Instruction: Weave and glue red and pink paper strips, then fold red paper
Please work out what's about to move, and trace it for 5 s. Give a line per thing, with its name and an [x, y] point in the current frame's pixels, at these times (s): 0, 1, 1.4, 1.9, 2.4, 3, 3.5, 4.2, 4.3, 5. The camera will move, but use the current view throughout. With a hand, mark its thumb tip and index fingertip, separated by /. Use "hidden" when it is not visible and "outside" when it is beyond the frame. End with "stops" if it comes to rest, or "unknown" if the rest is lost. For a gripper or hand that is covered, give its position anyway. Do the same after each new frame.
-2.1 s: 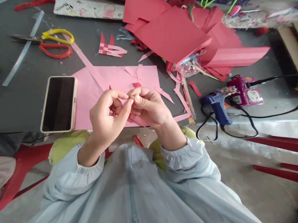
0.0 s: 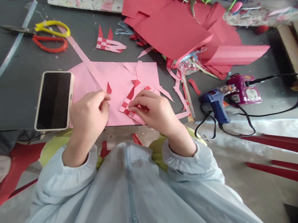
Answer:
red and pink woven paper fish: [130, 107] [128, 109] [127, 109] [129, 111] [128, 111] [130, 108] [132, 106] [133, 105] [132, 105] [135, 99]
left hand: [101, 101]/[111, 102] [107, 119]/[112, 121] [106, 120]/[117, 115] [109, 119]/[116, 117] [109, 119]/[114, 119] [108, 116]/[115, 113] [126, 114]/[119, 109] [125, 113]/[121, 108] [125, 113]/[119, 106] [122, 109]/[122, 113]
right hand: [134, 106]/[130, 109] [125, 108]/[122, 113] [126, 107]/[123, 114] [125, 109]/[122, 111] [125, 109]/[123, 113] [139, 105]/[132, 109] [146, 97]/[140, 101] [142, 96]/[144, 97] [142, 97]/[144, 98] [144, 94]/[148, 80]

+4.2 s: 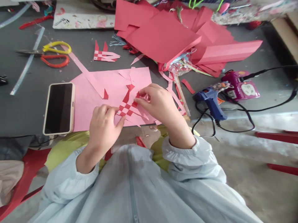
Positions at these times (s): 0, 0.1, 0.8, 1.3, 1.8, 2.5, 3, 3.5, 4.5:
red and pink woven paper fish: [129, 108] [128, 108] [128, 102] [119, 104] [112, 91] [101, 57] [100, 59] [101, 59] [97, 55]
left hand: [122, 116]/[118, 111] [122, 116]/[117, 110] [118, 112]/[118, 116] [111, 111]/[113, 117] [115, 108]/[112, 103] [110, 106]/[116, 109] [111, 106]/[116, 109] [112, 107]/[116, 111] [105, 103]/[108, 104]
right hand: [137, 99]/[139, 100] [137, 100]/[139, 101] [136, 97]/[139, 84] [129, 101]/[128, 98] [124, 81]/[127, 84] [108, 51]/[108, 53] [102, 52]/[101, 51] [100, 54]/[101, 51] [148, 63]/[144, 66]

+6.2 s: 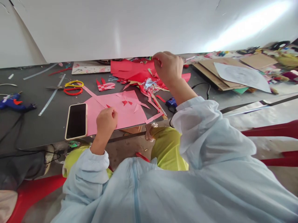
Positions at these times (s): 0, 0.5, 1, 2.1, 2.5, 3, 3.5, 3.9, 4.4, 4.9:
red paper sheet: [147, 69] [160, 110] [162, 166] [190, 162] [167, 145] [141, 113] [131, 99] [118, 100] [113, 103] [117, 107]
left hand: [113, 112]/[115, 112] [105, 108]/[106, 102] [117, 136]/[123, 134] [145, 138]/[142, 145] [130, 135]/[121, 136] [103, 126]/[101, 117] [100, 109]/[93, 105] [99, 108]/[94, 106] [102, 118]/[104, 117] [110, 126]/[110, 124]
right hand: [155, 62]/[152, 60] [190, 99]/[179, 96] [183, 145]/[178, 146] unknown

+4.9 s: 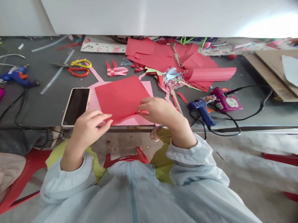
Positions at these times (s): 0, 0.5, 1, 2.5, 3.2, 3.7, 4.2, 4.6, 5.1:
left hand: [109, 120]/[110, 117] [119, 124]/[117, 126] [124, 131]/[127, 123] [120, 126]/[121, 124] [130, 136]/[131, 127] [128, 137]/[123, 123] [127, 137]/[122, 122] [127, 138]/[120, 123] [128, 138]/[123, 122]
right hand: [141, 111]/[139, 114] [133, 118]/[133, 120] [137, 119]/[131, 121] [131, 123]/[131, 121] [127, 117]/[128, 120] stops

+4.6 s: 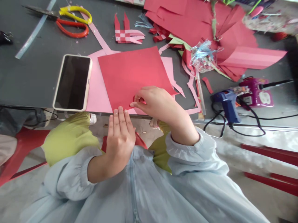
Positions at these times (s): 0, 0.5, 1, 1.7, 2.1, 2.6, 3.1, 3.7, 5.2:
red paper sheet: [134, 77] [134, 77] [134, 77] [148, 77] stops
left hand: [133, 127]/[128, 109] [135, 127]/[131, 109] [134, 127]/[130, 109] [136, 127]/[136, 108] [133, 123]/[131, 102] [135, 124]/[134, 104] [135, 123]/[131, 104] [134, 122]/[130, 106] [137, 127]/[134, 109]

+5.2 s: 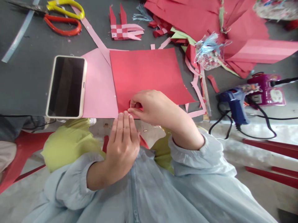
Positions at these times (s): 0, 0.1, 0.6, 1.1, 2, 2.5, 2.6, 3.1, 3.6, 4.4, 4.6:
left hand: [138, 132]/[134, 114] [138, 133]/[134, 114] [136, 132]/[132, 114] [136, 128]/[131, 113] [141, 131]/[143, 114] [141, 129]/[141, 114] [139, 127]/[139, 113] [138, 125]/[139, 111] [135, 124]/[146, 110] [147, 128]/[148, 111] [146, 127]/[145, 113]
right hand: [133, 108]/[136, 113] [134, 108]/[136, 112] [141, 106]/[144, 110] [151, 105]/[155, 109] [152, 106]/[155, 109] [152, 106]/[155, 110] [152, 106]/[155, 110] [163, 104]/[168, 108] [163, 103]/[166, 107] stops

